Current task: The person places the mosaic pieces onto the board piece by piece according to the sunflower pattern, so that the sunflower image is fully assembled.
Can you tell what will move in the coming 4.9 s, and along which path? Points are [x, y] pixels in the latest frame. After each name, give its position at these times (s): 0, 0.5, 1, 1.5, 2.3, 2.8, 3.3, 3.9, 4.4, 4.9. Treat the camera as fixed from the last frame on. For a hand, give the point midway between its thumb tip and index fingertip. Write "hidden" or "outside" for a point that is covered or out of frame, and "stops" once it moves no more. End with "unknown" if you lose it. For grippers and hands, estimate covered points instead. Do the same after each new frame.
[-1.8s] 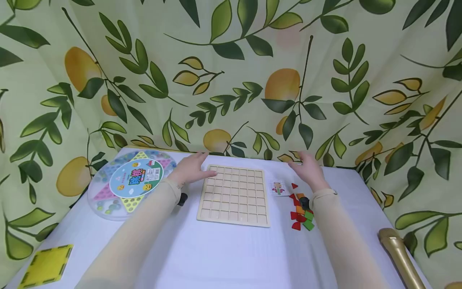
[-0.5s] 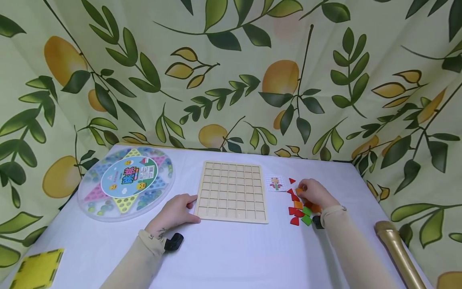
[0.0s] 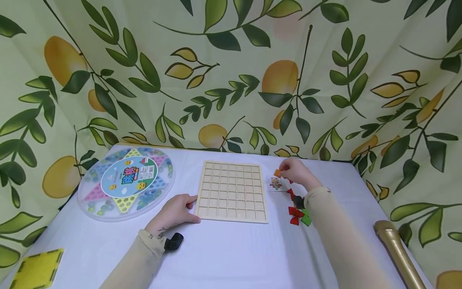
orange square tile: [278, 173] [238, 171] [232, 173] stops
red triangle tile: [291, 181] [291, 181] [291, 181] [291, 181] [291, 180] [289, 179] [272, 160] [229, 167] [225, 170] [224, 172]
right hand: [282, 175] [241, 171] [235, 172] [248, 166] [296, 186] [294, 184] [275, 163] [231, 166] [225, 172] [225, 174]

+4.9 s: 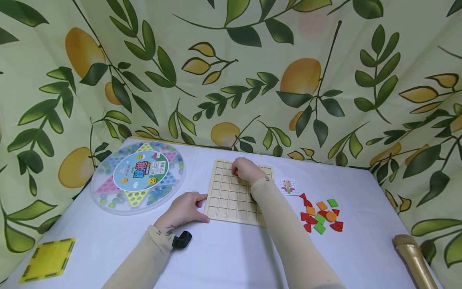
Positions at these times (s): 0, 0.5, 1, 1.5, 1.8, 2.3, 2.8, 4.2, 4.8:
red triangle tile: [302, 196] [302, 196] [302, 196] [302, 196] [302, 196] [302, 196] [302, 196] [275, 168] [258, 171]
right hand: [237, 174] [237, 174] [239, 173] [239, 173] [239, 172] [274, 161] [307, 193] [278, 163] [262, 170]

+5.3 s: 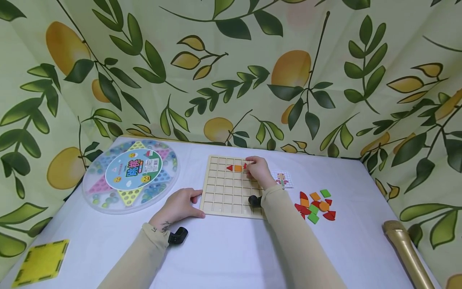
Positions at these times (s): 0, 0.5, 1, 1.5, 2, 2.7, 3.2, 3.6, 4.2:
right hand: [248, 164] [247, 165] [248, 167] [248, 168] [248, 168] [249, 167] [289, 164] [320, 199] [316, 201]

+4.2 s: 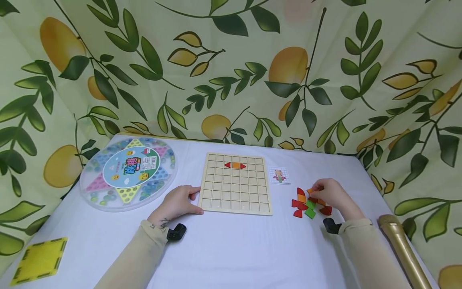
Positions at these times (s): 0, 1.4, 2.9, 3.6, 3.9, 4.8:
orange round tile: [320, 201] [236, 172] stops
orange square tile: [310, 191] [310, 191] [298, 176] [228, 168] [226, 171] [226, 172]
right hand: [313, 197] [245, 170] [303, 181] [233, 168] [230, 170] [285, 175]

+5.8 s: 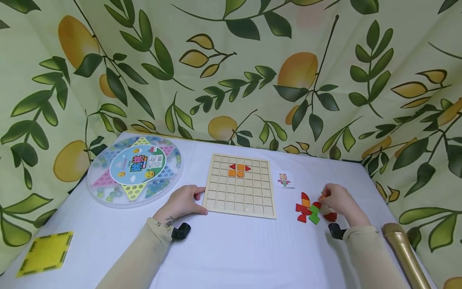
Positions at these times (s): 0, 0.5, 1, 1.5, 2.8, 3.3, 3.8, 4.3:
orange square tile: [291, 188] [259, 172] [248, 175] stops
orange square tile: [306, 203] [306, 203] [306, 203] [306, 203] [306, 203] [306, 203] [251, 181] [240, 181]

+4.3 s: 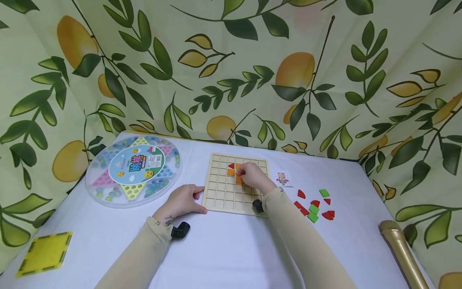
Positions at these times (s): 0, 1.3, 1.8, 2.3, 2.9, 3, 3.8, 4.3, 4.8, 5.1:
red triangle tile: [327, 201] [327, 201] [326, 200] [289, 186] [246, 171] [240, 173] [230, 178] stops
right hand: [242, 178] [335, 206] [334, 203] unknown

